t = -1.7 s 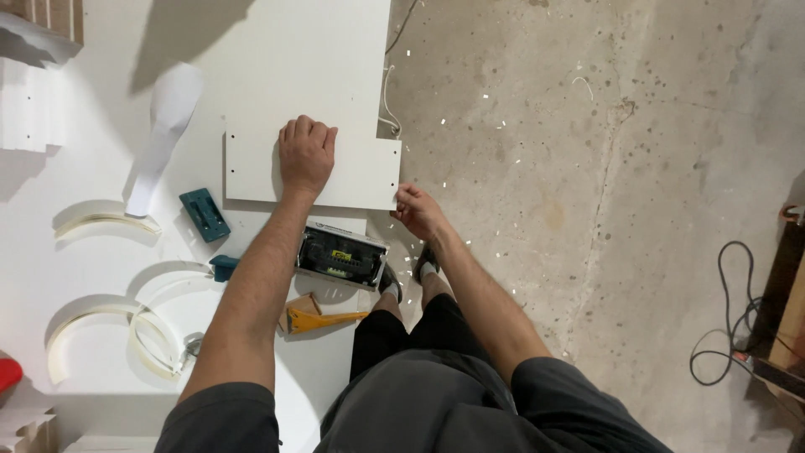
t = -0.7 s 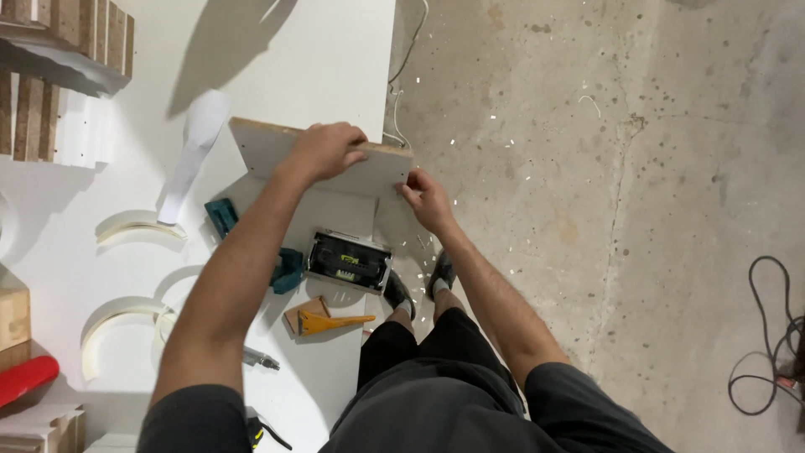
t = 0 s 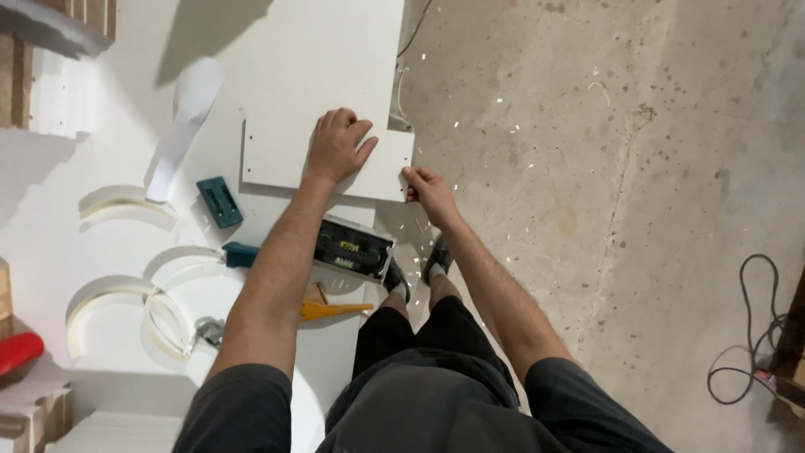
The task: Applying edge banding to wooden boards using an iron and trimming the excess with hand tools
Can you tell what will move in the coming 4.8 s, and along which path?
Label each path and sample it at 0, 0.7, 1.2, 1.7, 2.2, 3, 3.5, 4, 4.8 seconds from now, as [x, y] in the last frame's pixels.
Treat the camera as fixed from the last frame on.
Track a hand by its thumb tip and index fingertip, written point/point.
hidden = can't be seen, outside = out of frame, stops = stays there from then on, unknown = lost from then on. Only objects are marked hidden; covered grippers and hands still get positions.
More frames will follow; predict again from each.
black hand sander: [351, 248] [419, 226] [407, 191] [412, 157] [409, 193] [407, 207] [406, 168] [357, 237] [358, 235]
yellow scraper: [327, 310] [327, 310] [327, 310] [327, 310] [327, 310] [327, 310] [327, 310] [327, 310] [374, 272]
left hand: [376, 140]/[368, 126] [371, 133]/[353, 130] stops
right hand: [403, 170]/[405, 170] [425, 233]/[431, 223] [420, 175]/[420, 183] [414, 152]/[420, 157] [415, 176]/[421, 181] [407, 183]/[416, 191] [410, 160]/[418, 167] [341, 250]/[351, 237] [359, 282]/[364, 264]

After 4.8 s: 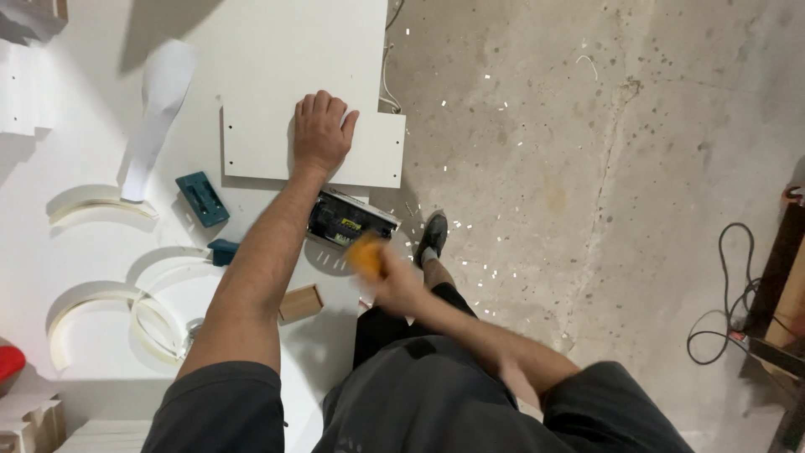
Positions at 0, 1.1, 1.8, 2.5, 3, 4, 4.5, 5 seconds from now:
black hand sander: [352, 223] [352, 223] [352, 223] [352, 223] [352, 223] [361, 234] [402, 201] [398, 195]
yellow scraper: [371, 264] [396, 193] [407, 154] [468, 176] [441, 251] [318, 278] stops
left hand: [358, 113]/[341, 115] [359, 111]/[342, 114] [360, 111]/[343, 114] [452, 153]/[449, 148] [461, 114]/[451, 88] [333, 114]/[311, 108] [337, 112]/[310, 108] [340, 113]/[309, 110]
right hand: [357, 276]/[360, 257] [396, 182]/[390, 184] [404, 141]/[398, 142] [470, 178]/[462, 168] [433, 257]/[437, 244] [367, 249]/[368, 223] [405, 194]/[410, 183] [398, 187]/[403, 176]

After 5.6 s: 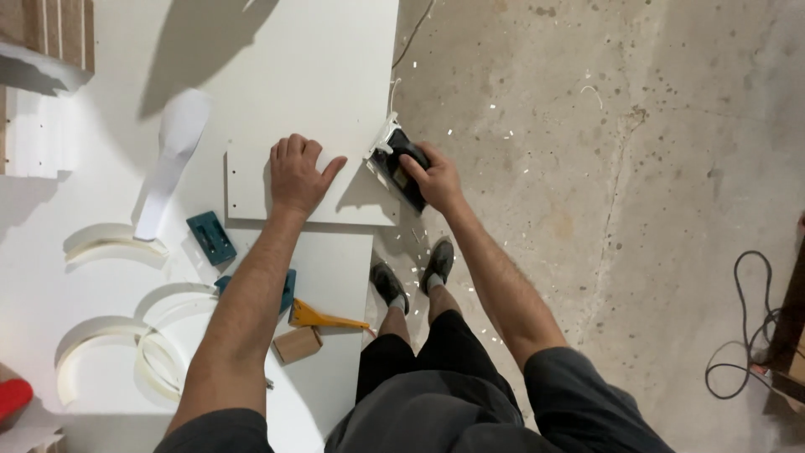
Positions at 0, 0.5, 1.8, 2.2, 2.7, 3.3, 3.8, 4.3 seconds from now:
black hand sander: [401, 166] [398, 190] [384, 229] [342, 272] stops
right hand: [402, 168]/[408, 160] [399, 189]/[408, 179] [381, 232]/[388, 219] [340, 278]/[341, 261] [400, 163]/[407, 168] [405, 128]/[396, 145] [401, 231]/[399, 228] [396, 186]/[398, 186]

